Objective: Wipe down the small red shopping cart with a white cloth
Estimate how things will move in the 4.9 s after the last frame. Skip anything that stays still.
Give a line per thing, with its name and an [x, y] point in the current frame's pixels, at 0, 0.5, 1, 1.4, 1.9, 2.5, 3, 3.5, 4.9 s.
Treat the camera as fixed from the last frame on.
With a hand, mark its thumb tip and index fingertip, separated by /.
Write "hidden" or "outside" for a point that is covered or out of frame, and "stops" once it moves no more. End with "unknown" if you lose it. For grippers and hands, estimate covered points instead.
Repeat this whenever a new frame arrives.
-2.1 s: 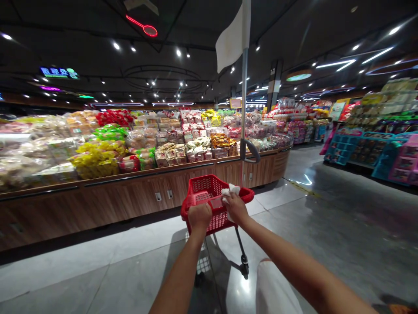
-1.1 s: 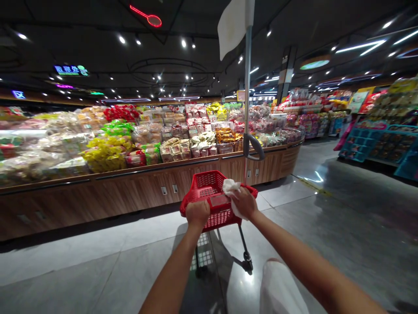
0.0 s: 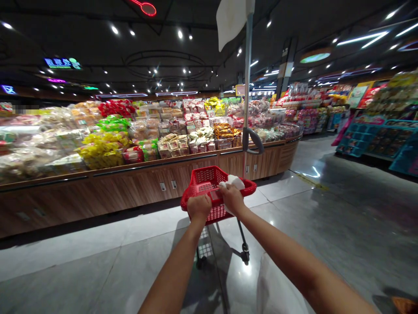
small red shopping cart: [213, 195] [213, 197] [214, 196] [215, 196] [215, 200] [217, 199] [214, 202] [212, 216] [211, 222]
white cloth: [233, 185] [234, 196] [215, 191] [234, 195] [218, 192] [206, 196] [233, 200] [247, 196] [236, 217]
left hand: [206, 195]/[203, 201] [202, 196]/[200, 203] [204, 198]/[203, 204] [203, 198]/[201, 205] [206, 201]/[205, 208] [195, 203]/[200, 206] [230, 215]/[229, 205] [201, 219]/[204, 216] [199, 239]/[196, 234]
right hand: [221, 191]/[216, 188] [227, 198]/[231, 187] [204, 197]/[208, 195] [233, 191]/[231, 190] [210, 202]/[212, 199] [203, 208]/[204, 206] [236, 201]/[231, 198] [244, 210]/[244, 210] [233, 222]/[232, 217]

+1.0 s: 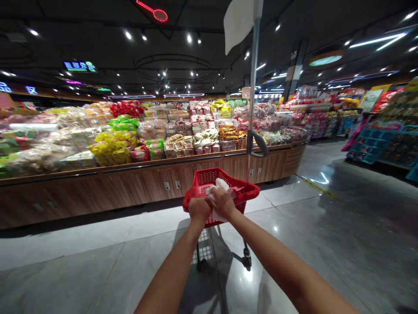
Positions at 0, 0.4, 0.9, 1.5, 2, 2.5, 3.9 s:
small red shopping cart: [217, 197] [218, 197] [218, 201] [220, 200] [217, 203] [215, 217] [214, 223]
white cloth: [219, 192] [237, 197] [221, 194] [209, 197] [236, 202] [250, 199] [238, 219]
left hand: [207, 198]/[206, 205] [207, 198]/[204, 205] [209, 202]/[208, 208] [198, 203]/[203, 206] [232, 217]/[232, 207] [203, 220]/[207, 216] [200, 239]/[198, 234]
right hand: [208, 197]/[211, 195] [236, 193]/[234, 192] [213, 203]/[215, 199] [206, 208]/[207, 207] [239, 203]/[234, 200] [247, 213]/[247, 212] [236, 224]/[234, 220]

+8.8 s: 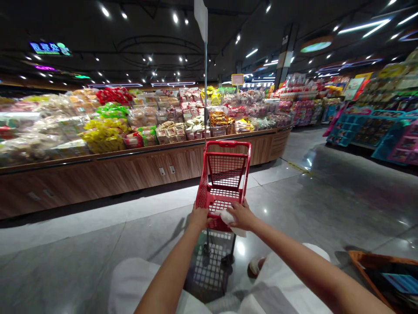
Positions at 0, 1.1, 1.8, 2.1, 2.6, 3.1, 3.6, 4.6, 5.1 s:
small red shopping cart: [223, 186] [209, 186] [208, 187] [208, 186] [208, 186] [211, 185] [214, 185] [214, 184] [211, 190]
white cloth: [230, 220] [213, 216] [211, 216] [228, 211] [225, 212] [217, 213] [236, 207] [238, 210] [243, 206]
left hand: [213, 219]/[209, 215] [209, 220]/[208, 218] [207, 217]/[208, 217] [206, 217]/[207, 218] [206, 217]/[207, 217] [212, 214]/[213, 214] [204, 219]/[209, 205] [220, 216]/[227, 204] [193, 193]/[192, 188]
right hand: [226, 227]/[224, 211] [216, 217]/[213, 215] [214, 217]/[211, 214] [230, 212]/[225, 210] [226, 214]/[220, 211] [219, 215]/[214, 212] [238, 209]/[233, 207] [239, 216]/[233, 209] [248, 216]/[241, 208]

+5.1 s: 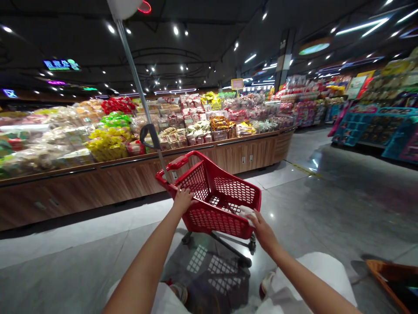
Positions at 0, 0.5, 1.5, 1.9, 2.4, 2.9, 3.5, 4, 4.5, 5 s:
small red shopping cart: [214, 197] [207, 203] [210, 206] [209, 205] [214, 205] [220, 206] [226, 204] [229, 195] [235, 191] [234, 188]
white cloth: [248, 214] [242, 213] [214, 220] [249, 222] [220, 215] [228, 215] [224, 211] [221, 198] [239, 200] [225, 192]
left hand: [196, 201]/[194, 195] [197, 209]/[193, 205] [203, 211]/[200, 208] [204, 211]/[201, 208] [207, 211]/[207, 206] [178, 202]/[174, 192] [188, 204]/[182, 199] [213, 199]/[204, 191] [211, 187]/[213, 180] [206, 180]/[206, 176]
right hand: [253, 225]/[246, 216] [240, 219]/[233, 210] [212, 217]/[213, 211] [246, 220]/[246, 214] [220, 213]/[218, 209] [226, 211]/[223, 206] [222, 207]/[218, 201] [222, 199]/[217, 189] [234, 215]/[227, 199] [221, 208]/[216, 197]

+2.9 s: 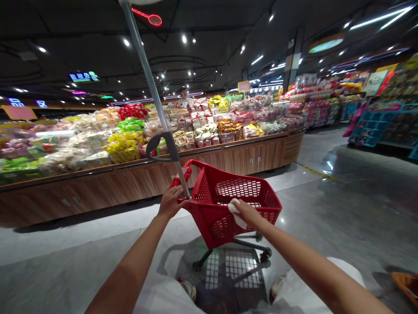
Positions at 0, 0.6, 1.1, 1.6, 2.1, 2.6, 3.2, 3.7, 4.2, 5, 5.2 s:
small red shopping cart: [229, 205] [234, 204] [237, 194] [243, 190] [242, 188] [230, 191] [215, 192] [210, 194] stops
white cloth: [236, 214] [232, 210] [230, 197] [247, 199] [233, 191] [252, 187] [227, 181] [222, 178] [228, 176] [228, 180] [226, 179]
left hand: [189, 200]/[185, 191] [197, 202]/[192, 197] [221, 198]/[213, 190] [220, 186]/[222, 180] [215, 180]/[214, 176] [214, 183]/[216, 181] [209, 186]/[207, 185] [212, 187]/[208, 186] [214, 188]/[209, 186] [209, 188]/[207, 185] [209, 187]/[207, 185]
right hand: [235, 210]/[232, 205] [230, 206]/[227, 200] [230, 198]/[226, 189] [243, 213]/[235, 198] [229, 207]/[225, 196] [258, 194]/[250, 187] [227, 188]/[222, 180] [222, 189]/[215, 181] [229, 186]/[223, 179] [229, 182]/[223, 178] [225, 186]/[218, 179]

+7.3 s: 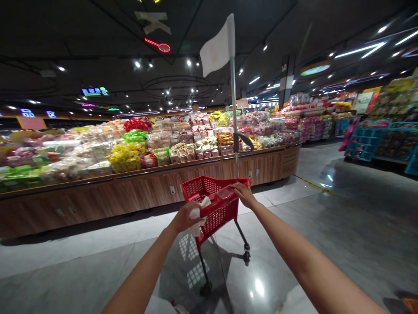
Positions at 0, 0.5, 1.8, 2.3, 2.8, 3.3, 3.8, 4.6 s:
small red shopping cart: [212, 205] [214, 207] [213, 216] [210, 217] [208, 219] [205, 218] [211, 215] [224, 207]
white cloth: [197, 215] [220, 217] [244, 218] [215, 228] [206, 233] [220, 227] [207, 237] [202, 252]
left hand: [204, 218]/[204, 208] [225, 221]/[225, 208] [245, 213]/[242, 204] [219, 218]/[217, 217] [208, 223]/[207, 223] [220, 218]/[219, 216] [207, 228]/[205, 224] [207, 248]/[212, 241]
right hand: [234, 189]/[229, 187] [231, 203]/[226, 204] [245, 206]/[248, 209] [243, 203]/[247, 208] [247, 201]/[249, 205] [228, 214]/[226, 212] [221, 220]/[220, 216] [223, 236]/[219, 225]

